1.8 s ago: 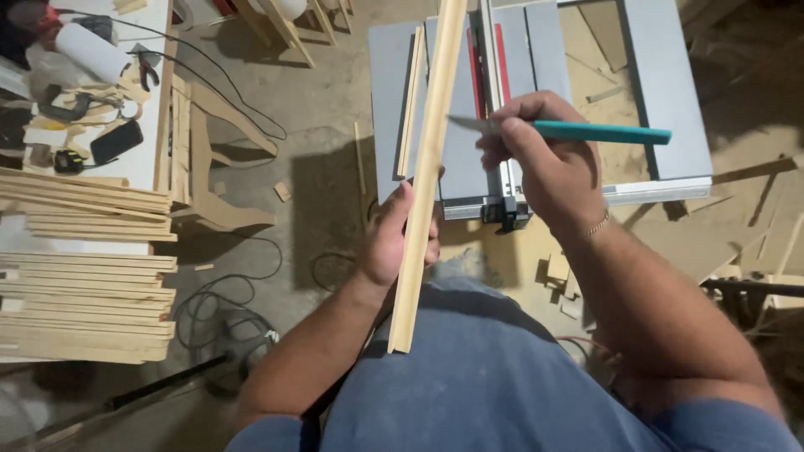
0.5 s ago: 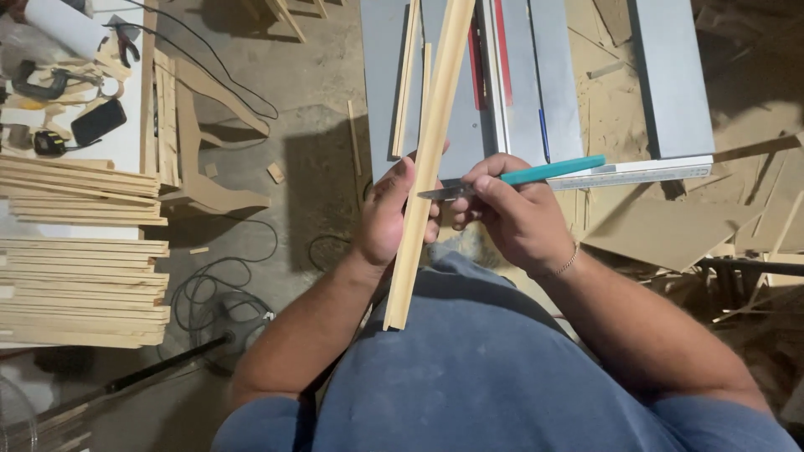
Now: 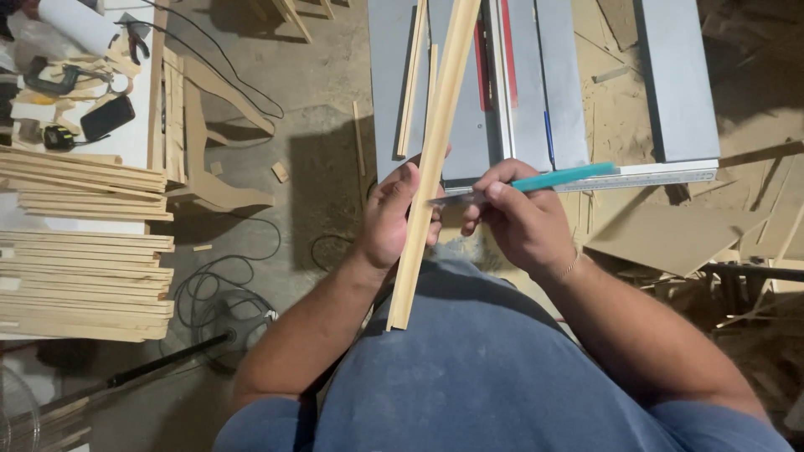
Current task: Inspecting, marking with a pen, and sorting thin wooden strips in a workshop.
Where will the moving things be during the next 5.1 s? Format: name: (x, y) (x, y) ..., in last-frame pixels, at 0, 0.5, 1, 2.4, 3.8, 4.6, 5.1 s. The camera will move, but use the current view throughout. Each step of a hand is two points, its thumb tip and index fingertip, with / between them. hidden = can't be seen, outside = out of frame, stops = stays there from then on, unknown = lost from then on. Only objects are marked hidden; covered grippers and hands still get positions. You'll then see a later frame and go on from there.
long grooved wooden strip: (435, 142) (435, 147) (456, 160) (473, 179) (432, 128) (322, 227) (308, 239)
teal-handled knife: (524, 185) (506, 201) (560, 174) (563, 224) (402, 250) (429, 298) (410, 298)
left hand: (411, 165)/(444, 152) (411, 165)/(449, 154) (428, 176)/(450, 190) (455, 176)/(468, 198) (418, 117)/(439, 134) (371, 238)/(371, 205) (363, 248)/(364, 214)
right hand: (488, 186)/(475, 184) (471, 210)/(459, 208) (496, 151)/(486, 143) (515, 186)/(506, 175) (375, 215)/(368, 209) (382, 254)/(380, 247) (373, 254)/(367, 247)

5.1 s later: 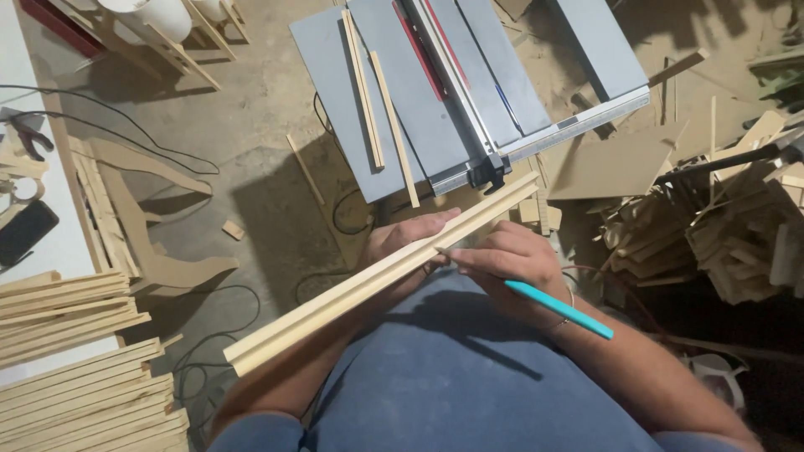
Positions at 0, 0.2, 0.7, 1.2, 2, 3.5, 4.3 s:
long grooved wooden strip: (394, 270) (383, 269) (377, 275) (398, 282) (417, 281) (383, 226) (387, 224)
teal-handled knife: (523, 290) (539, 274) (594, 212) (599, 205) (550, 191) (539, 219) (568, 257)
left hand: (457, 258)/(445, 223) (446, 257)/(436, 222) (437, 265)/(424, 234) (447, 268)/(431, 244) (469, 263)/(460, 238) (445, 267)/(450, 243) (437, 259)/(442, 241)
right hand: (461, 262)/(453, 257) (482, 248)/(475, 244) (549, 194)/(545, 195) (554, 190)/(541, 189) (506, 205)/(497, 211) (492, 244)/(482, 247) (512, 271)/(504, 280)

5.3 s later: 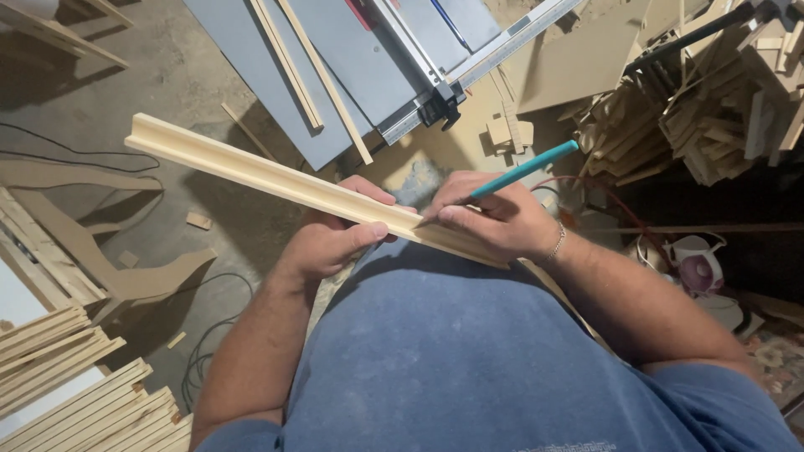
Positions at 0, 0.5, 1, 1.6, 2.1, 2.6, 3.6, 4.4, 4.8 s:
long grooved wooden strip: (322, 196) (324, 196) (326, 229) (354, 265) (336, 259) (345, 214) (360, 196) (428, 106) (454, 96)
teal-handled knife: (496, 185) (542, 206) (610, 230) (545, 307) (579, 292) (598, 240) (528, 165) (584, 70) (590, 85)
left hand: (387, 225)/(392, 202) (390, 225)/(395, 201) (415, 249)/(411, 211) (433, 275)/(429, 240) (429, 271)/(425, 239) (440, 243)/(441, 211) (441, 218)/(440, 188) (502, 136)/(486, 115) (517, 118)/(500, 103)
right hand: (437, 208)/(430, 220) (486, 228)/(481, 240) (523, 239)/(516, 243) (479, 283)/(465, 278) (519, 271)/(507, 269) (515, 248)/(513, 249) (506, 202)/(507, 207) (552, 111)/(541, 123) (586, 123)/(589, 133)

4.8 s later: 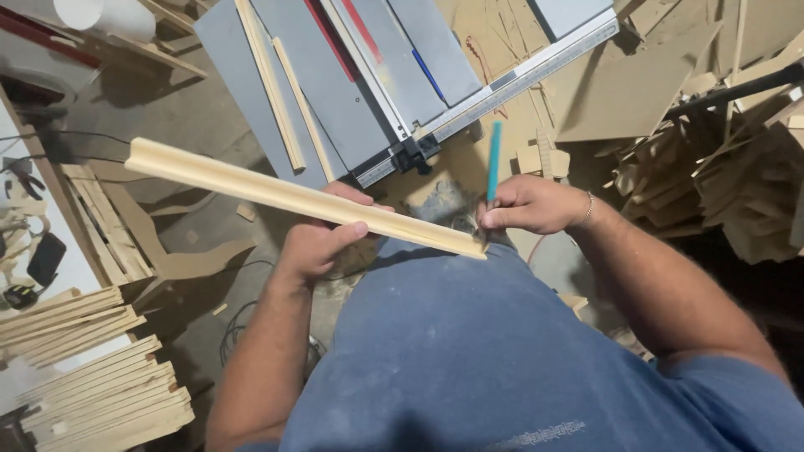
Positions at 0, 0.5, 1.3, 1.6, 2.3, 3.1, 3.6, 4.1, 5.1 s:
long grooved wooden strip: (314, 203) (319, 188) (335, 230) (311, 210) (310, 202) (306, 248) (313, 252) (309, 247) (295, 247)
teal-handled knife: (491, 186) (526, 182) (547, 171) (540, 169) (475, 187) (492, 253) (413, 293) (423, 287) (422, 287)
left hand: (372, 228)/(375, 204) (386, 215)/(386, 193) (394, 223)/(386, 192) (359, 185)/(353, 152) (374, 208)/(377, 180) (163, 238)/(214, 261) (176, 255)/(232, 274) (162, 248)/(222, 266) (132, 247)/(192, 267)
right hand: (479, 224)/(487, 231) (483, 211)/(472, 219) (517, 185)/(505, 197) (507, 169)/(491, 179) (442, 182)/(423, 173) (431, 245)/(412, 236) (357, 280)/(353, 279) (370, 269)/(366, 268) (371, 270)/(362, 268)

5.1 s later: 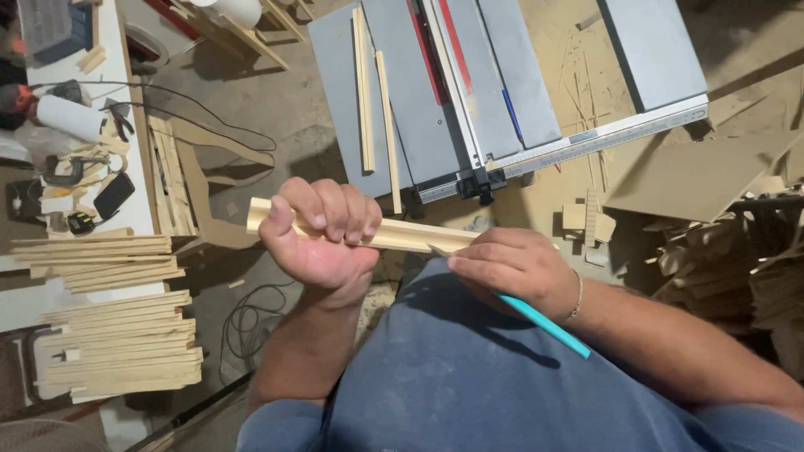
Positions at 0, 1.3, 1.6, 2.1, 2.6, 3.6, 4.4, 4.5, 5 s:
long grooved wooden strip: (402, 235) (410, 224) (410, 222) (419, 221) (422, 221) (422, 224) (429, 225) stops
teal-handled knife: (509, 300) (524, 209) (546, 213) (517, 201) (521, 192) (540, 200) (520, 195) (520, 198) (519, 185)
left hand: (271, 198)/(311, 228) (309, 149)/(332, 186) (306, 149)/(330, 185) (321, 145)/(344, 183) (320, 140)/(342, 178) (308, 148)/(332, 186) (322, 143)/(345, 180) (322, 142)/(345, 179) (330, 147)/(350, 185)
right hand: (462, 273)/(453, 270) (472, 220)/(464, 233) (498, 228)/(492, 243) (467, 208)/(451, 218) (473, 207)/(460, 222) (506, 215)/(488, 222) (474, 205)/(462, 223) (477, 207)/(465, 226) (484, 203)/(468, 214)

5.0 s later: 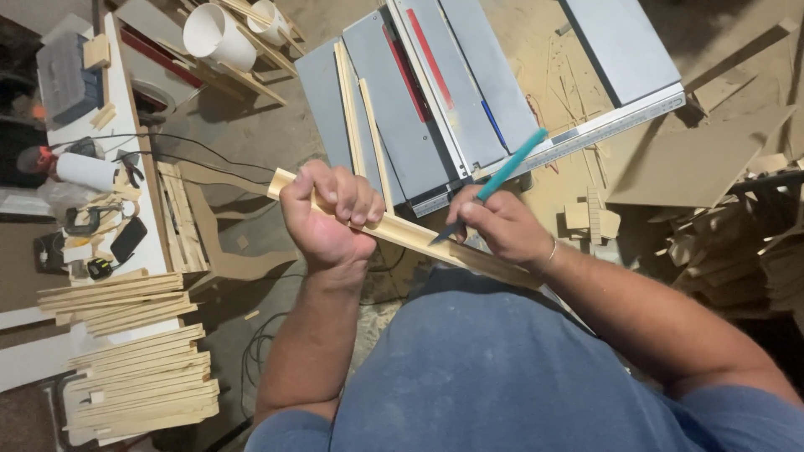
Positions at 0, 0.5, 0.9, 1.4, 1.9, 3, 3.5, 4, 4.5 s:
long grooved wooden strip: (408, 236) (406, 236) (409, 238) (402, 232) (404, 233) (399, 232) (394, 229) (379, 215) (344, 168)
teal-handled knife: (490, 188) (500, 196) (492, 196) (500, 197) (507, 199) (526, 220) (519, 213) (532, 171) (480, 183)
left hand: (304, 171)/(326, 203) (304, 175)/(326, 206) (307, 179)/(330, 208) (303, 178)/(326, 206) (308, 178)/(330, 208) (293, 172)/(316, 203) (286, 175)/(312, 208) (273, 193)/(301, 215) (299, 179)/(319, 187)
right hand: (459, 209)/(446, 221) (463, 214)/(452, 232) (461, 210)/(451, 228) (465, 209)/(451, 222) (470, 210)/(455, 219) (472, 232)/(464, 245) (473, 229)/(461, 239) (496, 191)/(481, 198) (448, 189)/(442, 191)

